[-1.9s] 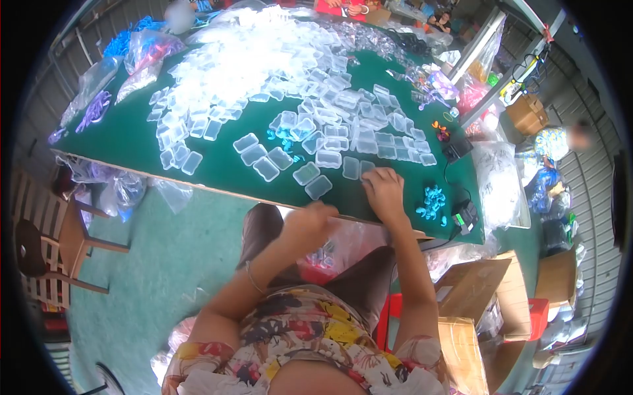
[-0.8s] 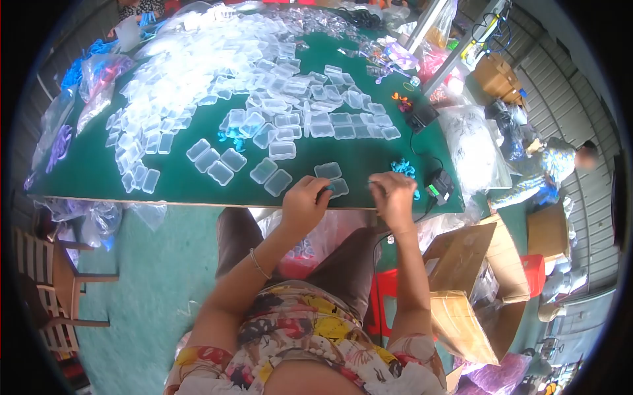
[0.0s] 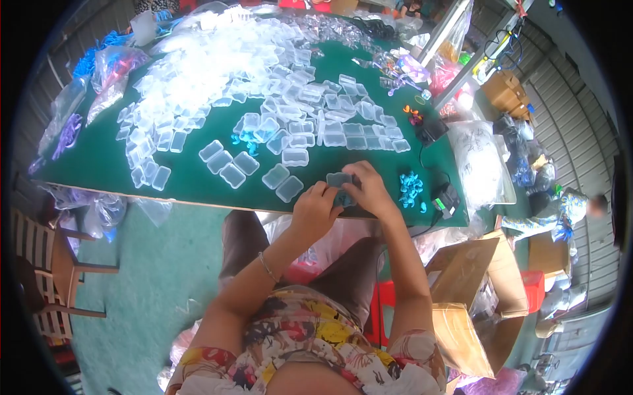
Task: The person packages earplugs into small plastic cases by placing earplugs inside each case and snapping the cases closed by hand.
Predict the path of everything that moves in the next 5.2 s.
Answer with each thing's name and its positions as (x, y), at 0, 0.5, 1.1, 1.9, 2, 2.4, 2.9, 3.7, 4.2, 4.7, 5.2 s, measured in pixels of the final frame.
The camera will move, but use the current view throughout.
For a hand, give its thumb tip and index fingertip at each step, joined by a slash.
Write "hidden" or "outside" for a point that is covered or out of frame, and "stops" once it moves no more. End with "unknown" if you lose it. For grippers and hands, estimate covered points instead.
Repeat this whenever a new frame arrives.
clear plastic case: (342, 189) (343, 202) hidden hidden hidden hidden hidden hidden hidden hidden hidden
clear plastic case: (283, 183) (283, 183) (297, 191) (344, 178) (345, 177) (345, 177) (345, 177) (344, 177) (338, 183) (315, 237) hidden
clear plastic case: (278, 142) (278, 142) (278, 142) (278, 142) (278, 142) (278, 142) (278, 142) (278, 142) (278, 142) (276, 140) (341, 169)
blue earplug: hidden hidden hidden hidden (288, 176) (291, 181) (342, 181) (338, 183) hidden hidden hidden
blue earplug: hidden hidden hidden hidden hidden (413, 187) (372, 183) (346, 186) hidden hidden hidden
left hand: (339, 211)/(337, 188) (339, 206)/(334, 198) (291, 221)/(290, 211) (266, 161)/(269, 154) (281, 178)/(284, 171) (290, 183)/(289, 177) (339, 183)/(338, 176) (334, 191)/(334, 163) (335, 182)/(330, 171) (320, 242)/(312, 231) (250, 144)/(248, 136)
right hand: (347, 185)/(345, 171) (347, 208)/(344, 194) (305, 212)/(302, 191) (360, 171)/(363, 161) (374, 174)/(376, 165) (410, 184)/(411, 178) (377, 184)/(378, 180) (353, 176)/(357, 164) (344, 189)/(346, 177) (276, 144)/(280, 124) (345, 178)/(344, 170)

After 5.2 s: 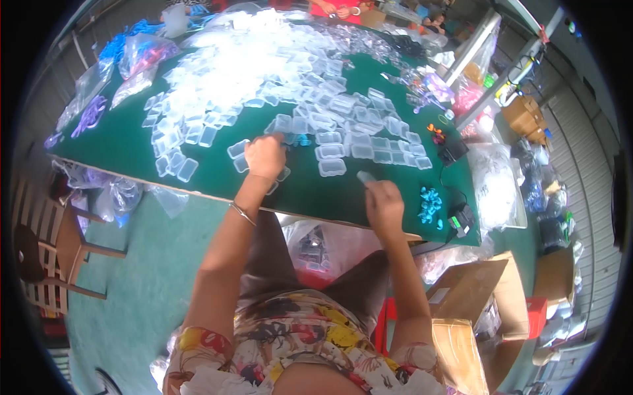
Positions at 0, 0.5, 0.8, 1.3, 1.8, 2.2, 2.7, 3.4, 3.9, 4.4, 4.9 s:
clear plastic case: (367, 181) (366, 193) (366, 193) (366, 193) (365, 192) (370, 200) (355, 220) hidden hidden hidden hidden
blue earplug: hidden hidden (290, 154) (364, 193) (366, 200) hidden hidden hidden hidden hidden hidden
blue earplug: hidden hidden hidden hidden hidden hidden hidden hidden hidden (312, 173) (347, 191)
left hand: (281, 147)/(280, 139) (282, 151)/(283, 146) (283, 155)/(285, 150) (361, 196)/(363, 186) (367, 211)/(367, 193) (364, 209)/(364, 190) (351, 228)/(344, 221) (296, 141)/(297, 139) (301, 156)/(298, 151) (310, 176)/(312, 165) (343, 194)/(347, 185)
right hand: (371, 189)/(372, 182) (417, 183)/(420, 178) (416, 183)/(418, 181) (379, 197)/(382, 193) (374, 185)/(375, 177) (375, 209)/(376, 196) (348, 185)/(347, 172) (380, 219)/(379, 211) (376, 211)/(381, 205) (415, 208)/(417, 204) (418, 215)/(422, 208)

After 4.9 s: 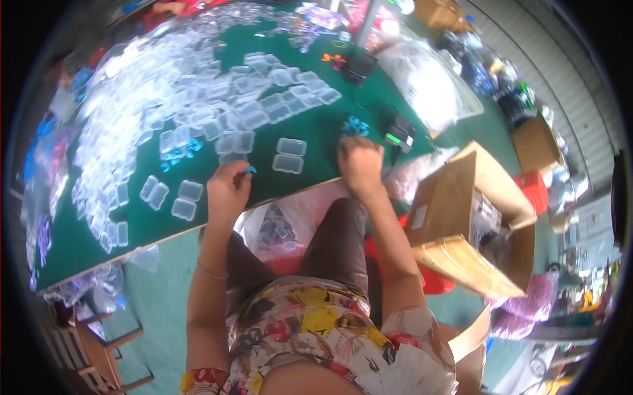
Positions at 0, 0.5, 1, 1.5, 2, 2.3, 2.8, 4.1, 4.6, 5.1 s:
clear plastic case: (289, 156) (289, 156) (286, 153) (288, 165) (289, 190) hidden hidden hidden hidden hidden
large white-filled plastic bag: (419, 84) (419, 84) (419, 84) (419, 84) (419, 84) (419, 84) (422, 80) (420, 41) (411, 51) (414, 50)
blue earplug: (249, 171) (284, 160) (284, 163) hidden hidden hidden hidden hidden hidden hidden
left hand: (247, 176)/(246, 166) (279, 164)/(283, 154) (286, 171)/(285, 155) (287, 168)/(293, 149) (283, 199)/(279, 195) (297, 246)/(289, 237) (287, 187)/(283, 167) stops
right hand: (342, 152)/(343, 143) (296, 163)/(299, 158) (298, 149)/(302, 141) (299, 177)/(300, 163) (293, 197)/(286, 186) (286, 159)/(282, 154) (439, 109)/(478, 111) (426, 36)/(434, 45) (386, 38)/(399, 38) (395, 57)/(417, 51)

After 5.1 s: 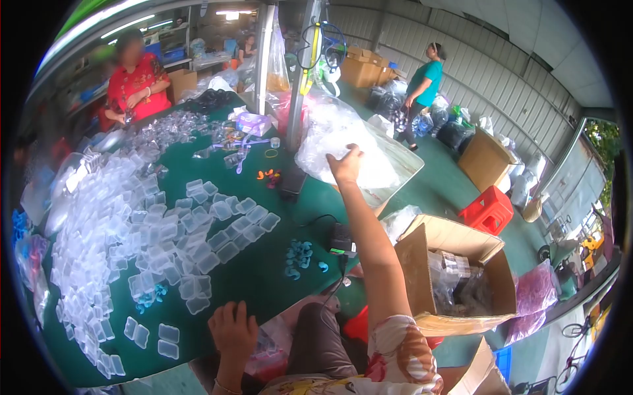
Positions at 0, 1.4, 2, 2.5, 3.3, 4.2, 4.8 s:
clear plastic case: (196, 287) (196, 287) (202, 287) (226, 293) (233, 297) (231, 296) (233, 305)
large white-filled plastic bag: (341, 143) (335, 155) (326, 174) stops
blue earplug: hidden hidden hidden hidden (174, 302) (234, 308) (235, 314)
blue earplug: hidden hidden hidden hidden (293, 271) (265, 301) (235, 311)
left hand: (252, 319)/(241, 304) (251, 318)/(240, 305) (215, 338)/(211, 332) (160, 320)/(155, 313) (172, 306)/(168, 302) (238, 309)/(227, 297) (241, 323)/(230, 306)
right hand: (324, 161)/(344, 146) (334, 164)/(337, 141) (217, 298)/(206, 286) (233, 312)/(230, 307) (297, 273)/(294, 268) (269, 297)/(262, 295) (252, 311)/(238, 315)

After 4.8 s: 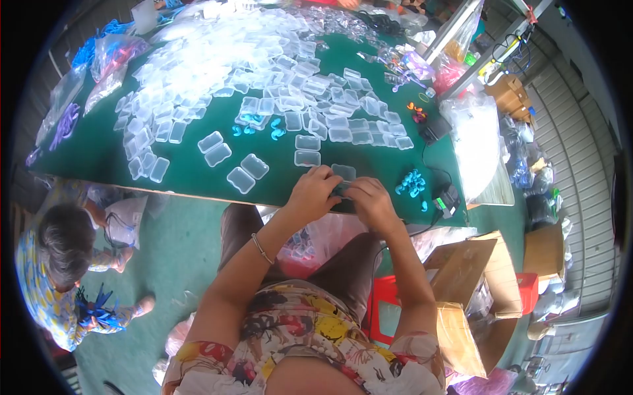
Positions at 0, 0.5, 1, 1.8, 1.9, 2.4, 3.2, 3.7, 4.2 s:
clear plastic case: (342, 181) (345, 186) (350, 191) hidden hidden hidden hidden hidden hidden
clear plastic case: (308, 151) (308, 151) (308, 151) (306, 152) (309, 156) (328, 174) (330, 176) (331, 174) (326, 181)
blue earplug: hidden hidden hidden hidden hidden (279, 128) (305, 176) (321, 181) hidden
left hand: (336, 201)/(340, 180) (338, 201)/(339, 168) (342, 196)/(337, 185) (318, 251)/(311, 245) (320, 247)/(317, 240) (277, 136)/(277, 129) (302, 179)/(301, 176) (321, 182)/(321, 174) (319, 190)/(319, 168)
right hand: (358, 197)/(348, 191) (355, 181)/(357, 171) (352, 193)/(349, 181) (308, 172)/(309, 159) (311, 176)/(312, 168) (333, 196)/(333, 189) (397, 190)/(395, 185) (334, 185)/(339, 179) (333, 196)/(333, 180)

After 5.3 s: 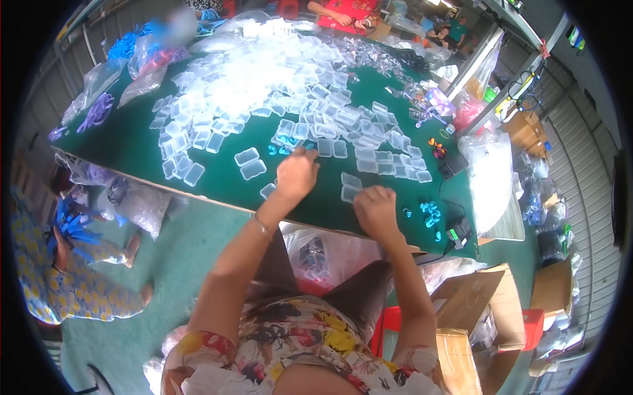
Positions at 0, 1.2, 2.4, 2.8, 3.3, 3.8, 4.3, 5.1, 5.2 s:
clear plastic case: (351, 188) (350, 196) (356, 204) (349, 233) hidden hidden hidden hidden hidden
clear plastic case: (270, 192) (270, 192) (270, 192) (270, 192) (326, 203) (352, 205) stops
blue earplug: hidden hidden hidden hidden hidden hidden (311, 151) (324, 180) (325, 179)
blue earplug: hidden hidden hidden hidden hidden hidden (425, 206) (393, 204) (393, 202)
left hand: (318, 165)/(316, 158) (341, 206)/(346, 204) (347, 210)/(350, 195) (341, 239)/(338, 232) (301, 189)/(303, 186) (306, 148)/(306, 148) (307, 152)/(308, 147) (316, 180)/(326, 175) (318, 182)/(327, 174)
right hand: (357, 204)/(357, 202) (356, 206)/(359, 204) (357, 207)/(360, 196) (339, 205)/(332, 188) (330, 219)/(337, 204) (369, 213)/(372, 203) (424, 209)/(426, 203) (397, 208)/(399, 204) (396, 207)/(398, 202)

